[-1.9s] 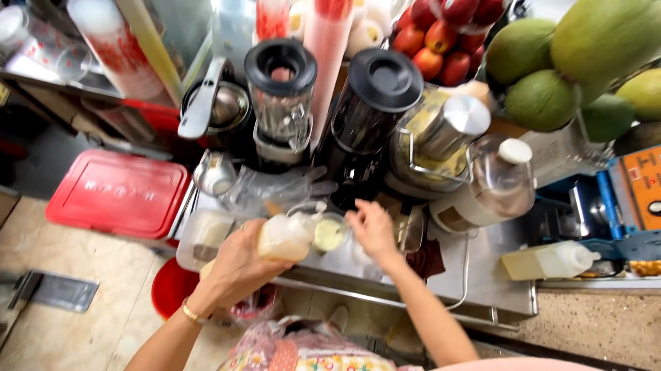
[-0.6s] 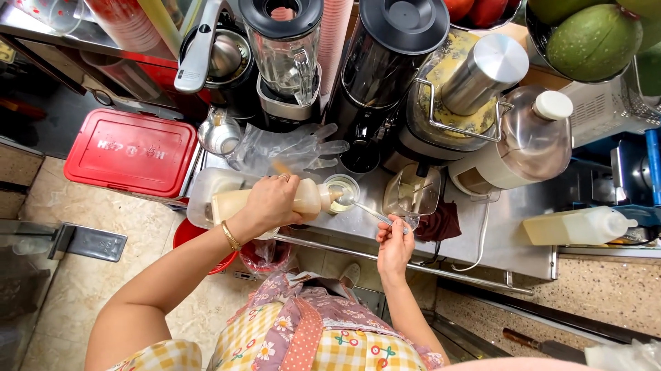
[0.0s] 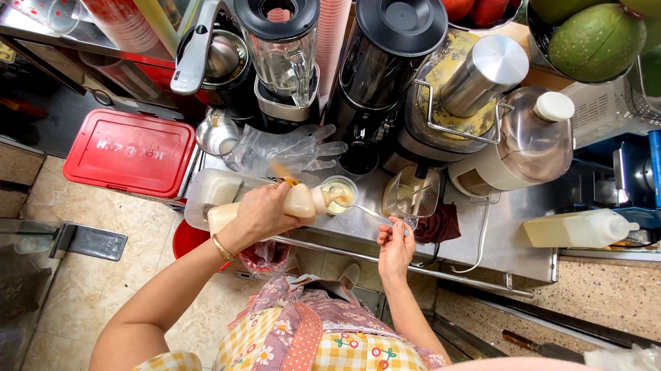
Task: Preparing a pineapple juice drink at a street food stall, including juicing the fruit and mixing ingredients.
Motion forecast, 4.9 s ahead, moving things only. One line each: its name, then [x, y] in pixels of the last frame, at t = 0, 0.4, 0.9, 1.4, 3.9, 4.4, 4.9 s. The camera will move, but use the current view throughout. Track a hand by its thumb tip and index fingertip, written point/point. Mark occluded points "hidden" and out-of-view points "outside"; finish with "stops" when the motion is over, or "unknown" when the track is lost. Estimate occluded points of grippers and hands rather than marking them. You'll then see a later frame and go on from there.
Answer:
squeeze bottle of cream-colored condensed milk: [271, 209] [273, 212] [274, 209] [272, 209] [572, 261] stops
translucent squeeze bottle of syrup: [577, 229] [577, 229] [577, 229] [577, 229] [574, 217] [592, 219] [449, 202]
metal spoon: [370, 212] [357, 218] [366, 212] [370, 211] hidden hidden hidden
left hand: [299, 223]/[286, 195] [303, 227]/[281, 203] [307, 223]/[289, 196] [304, 221]/[284, 199] [572, 236]/[571, 189] [573, 233]/[577, 199] [434, 236]/[428, 185]
right hand: [402, 223]/[392, 218] [366, 236]/[366, 230] [397, 223]/[388, 219] [399, 221]/[390, 217] unknown

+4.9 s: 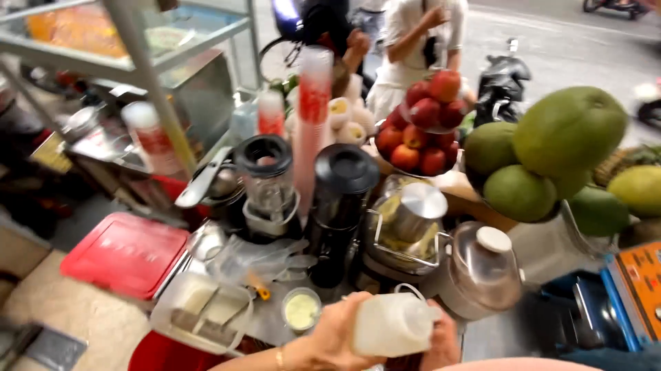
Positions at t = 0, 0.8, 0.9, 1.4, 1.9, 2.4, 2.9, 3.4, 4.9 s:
translucent squeeze bottle of syrup: [390, 326] [248, 330] [245, 316] [220, 300] [207, 316] [220, 317] [254, 318] [295, 333] hidden
metal spoon: hidden hidden hidden [324, 318] [316, 324] [331, 331] hidden hidden hidden
left hand: [380, 364]/[373, 307] [244, 364]/[253, 306] [247, 353]/[248, 297] [222, 323]/[224, 278] [221, 339]/[229, 292] [229, 337]/[240, 296] [246, 345]/[246, 294] [288, 363]/[294, 304] unknown
right hand: [428, 357]/[434, 335] [303, 269]/[306, 273] [304, 267]/[303, 266] [312, 320]/[329, 312] [327, 340]/[324, 331] [361, 345]/[353, 339] [319, 318]/[326, 293] [345, 347]/[354, 314] outside

